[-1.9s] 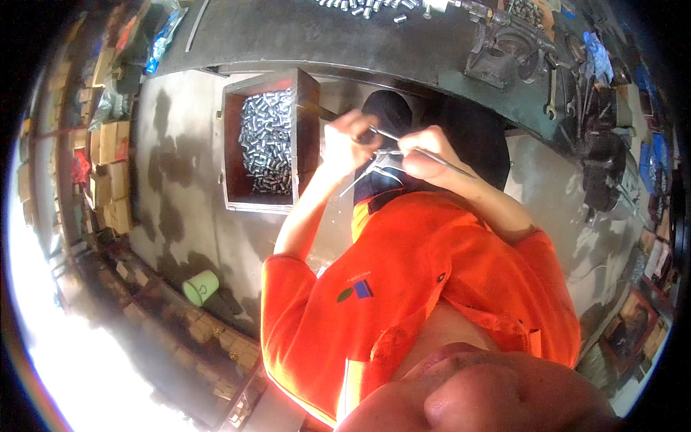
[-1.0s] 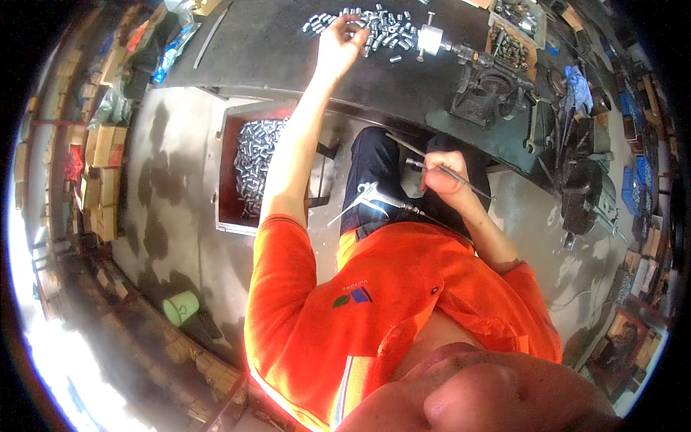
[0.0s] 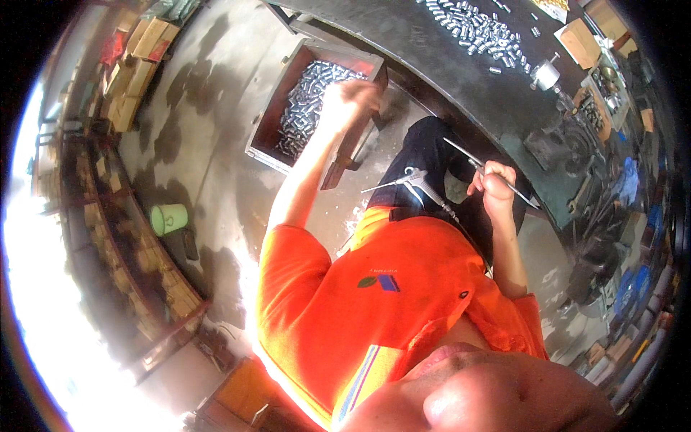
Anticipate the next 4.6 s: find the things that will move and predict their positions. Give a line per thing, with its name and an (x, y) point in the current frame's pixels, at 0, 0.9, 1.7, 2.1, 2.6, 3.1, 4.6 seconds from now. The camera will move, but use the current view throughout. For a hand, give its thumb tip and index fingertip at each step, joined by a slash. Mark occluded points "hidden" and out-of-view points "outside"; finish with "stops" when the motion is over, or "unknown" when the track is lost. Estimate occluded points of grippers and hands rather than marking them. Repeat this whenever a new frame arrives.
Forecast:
long thin metal file: (488, 171) (474, 179) (454, 184) (462, 182) (461, 203) (489, 180) (481, 184)
short metal plug gauge: (477, 166) (456, 173) (441, 173) (445, 174) (445, 199) (473, 170) (465, 178)
small silver metal sleeve: hidden (355, 105) (424, 166) (429, 162) (406, 149) (442, 120) hidden
left hand: (372, 94)/(375, 91) (361, 116)/(361, 108) (429, 162)/(430, 167) (433, 171)/(438, 164) (411, 152)/(417, 143) (442, 125)/(448, 116) (292, 98)/(288, 108)
right hand: (486, 180)/(493, 188) (461, 185)/(471, 191) (439, 188)/(449, 189) (444, 183)/(457, 191) (449, 213)/(464, 214) (476, 185)/(484, 191) (469, 192)/(477, 197)

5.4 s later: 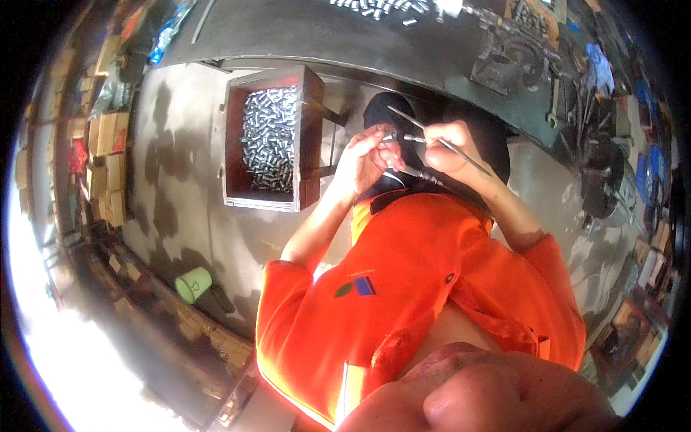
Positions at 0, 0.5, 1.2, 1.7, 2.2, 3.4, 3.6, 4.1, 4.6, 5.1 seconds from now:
long thin metal file: (439, 139) (436, 142) (453, 141) (438, 154) (459, 139) (447, 33) stops
short metal plug gauge: (418, 139) (415, 140) (431, 138) (411, 152) (439, 136) (412, 23) stops
small silver metal sleeve: (389, 137) (395, 139) (379, 124) (384, 127) (373, 100) (364, 20) (366, 21) (360, 23) stops
left hand: (376, 131)/(392, 130) (386, 128)/(396, 140) (390, 132)/(388, 120) (383, 132)/(387, 120) (376, 104)/(372, 94) (366, 25)/(357, 21) stops
right hand: (431, 151)/(443, 150) (422, 155)/(436, 154) (439, 155)/(450, 159) (416, 164)/(430, 163) (449, 149)/(463, 152) (451, 120)/(451, 86) (475, 178)/(476, 170) (489, 208)/(486, 208) (477, 230)/(479, 235) (496, 213)/(479, 199)

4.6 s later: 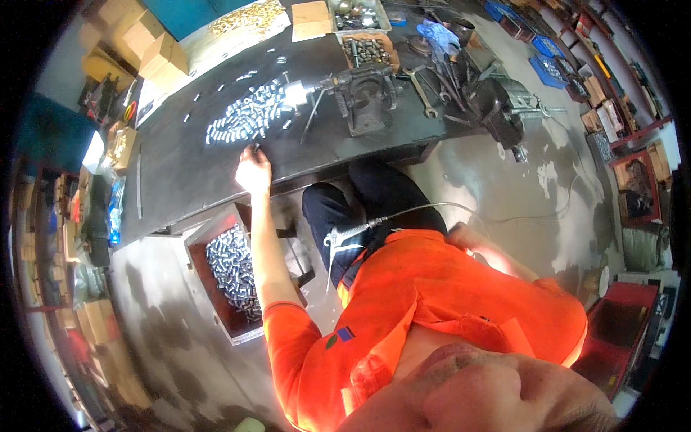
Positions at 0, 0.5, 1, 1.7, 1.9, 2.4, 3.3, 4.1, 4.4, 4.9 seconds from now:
black smartphone: hidden (448, 229) (460, 234) (453, 231) (451, 236) (493, 208) (371, 41) (366, 49) stops
right hand: (447, 240)/(451, 242) (448, 215)/(428, 216) (470, 232)/(456, 231) (441, 243)/(436, 226) (446, 246)/(440, 233) (510, 211)/(484, 210) (370, 45)/(372, 46) (389, 62)/(369, 46) (389, 63)/(369, 48) (435, 113)/(427, 98)

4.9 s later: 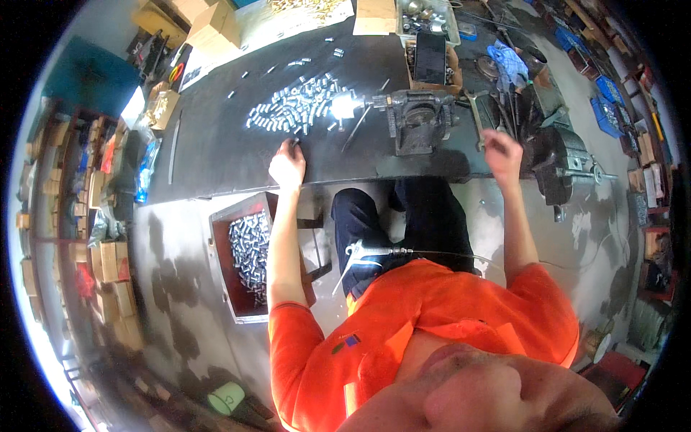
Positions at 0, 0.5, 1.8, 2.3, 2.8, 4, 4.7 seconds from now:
long thin metal file: (356, 127) (356, 127) (375, 173) (388, 192) (385, 212) (434, 207) (380, 200)
short metal plug gauge: (333, 126) (333, 126) (333, 126) (333, 126) (333, 126) (340, 119) (377, 190)
left hand: (296, 146)/(290, 140) (308, 140)/(301, 135) (360, 137)/(362, 136) (356, 151)/(362, 148) (350, 154)/(354, 152) (360, 126)/(352, 127) (378, 208)/(376, 203)
right hand: (488, 149)/(483, 131) (368, 178)/(356, 143) (387, 225)/(379, 187) (409, 230)/(396, 207) (389, 230)/(378, 218) (433, 218)/(438, 219) (386, 209)/(382, 207)

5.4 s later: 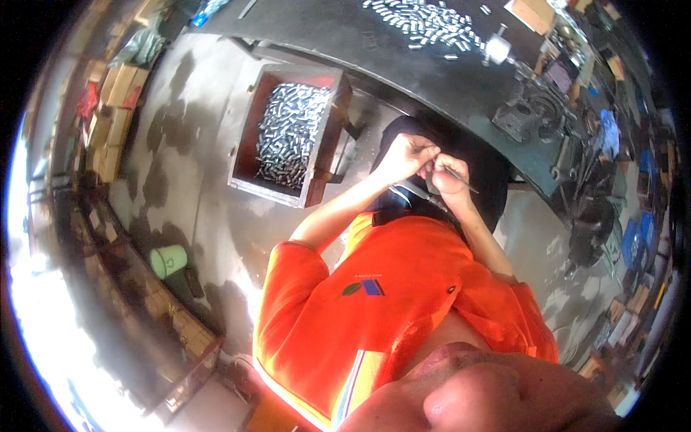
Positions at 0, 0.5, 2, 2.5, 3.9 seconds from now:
long thin metal file: (450, 172) (441, 166) (432, 172) (435, 170) (442, 177)
small silver metal sleeve: hidden hidden (387, 149) (411, 155) (374, 142)
left hand: (435, 150)/(436, 159) (375, 126)/(382, 127) (379, 136)/(386, 143) (416, 161)/(418, 156) (380, 140)/(383, 130)
right hand: (431, 176)/(442, 177) (439, 175)/(450, 179) (424, 182)/(436, 183) (422, 182)/(432, 182) (437, 193)/(448, 195)

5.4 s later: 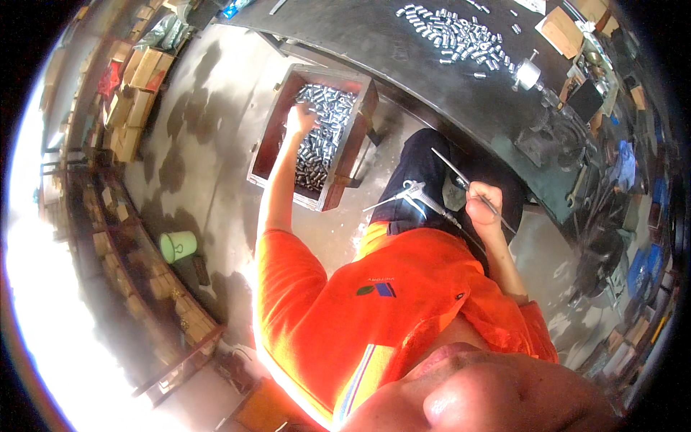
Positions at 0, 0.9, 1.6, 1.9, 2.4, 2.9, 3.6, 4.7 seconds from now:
long thin metal file: (474, 190) (462, 190) (451, 184) (452, 179) (475, 190) (461, 201) (450, 183) (466, 181)
short metal plug gauge: (464, 184) (451, 185) (439, 174) (441, 171) (463, 182) (446, 197) (428, 172) (444, 167)
small silver metal sleeve: hidden (343, 115) (431, 165) (432, 164) (404, 141) (401, 147) (403, 154) (430, 158)
left hand: (318, 111)/(317, 105) (342, 103)/(349, 108) (433, 168)/(434, 164) (435, 164)/(437, 165) (413, 147)/(416, 137) (405, 147)/(409, 138) (409, 159)/(412, 145) (431, 158)/(435, 146)
right hand: (466, 200)/(478, 205) (455, 202)/(467, 204) (437, 194)/(444, 191) (438, 190)/(447, 187) (466, 201)/(476, 206) (454, 214)/(467, 216) (435, 187)/(443, 192) (451, 181)/(458, 186)

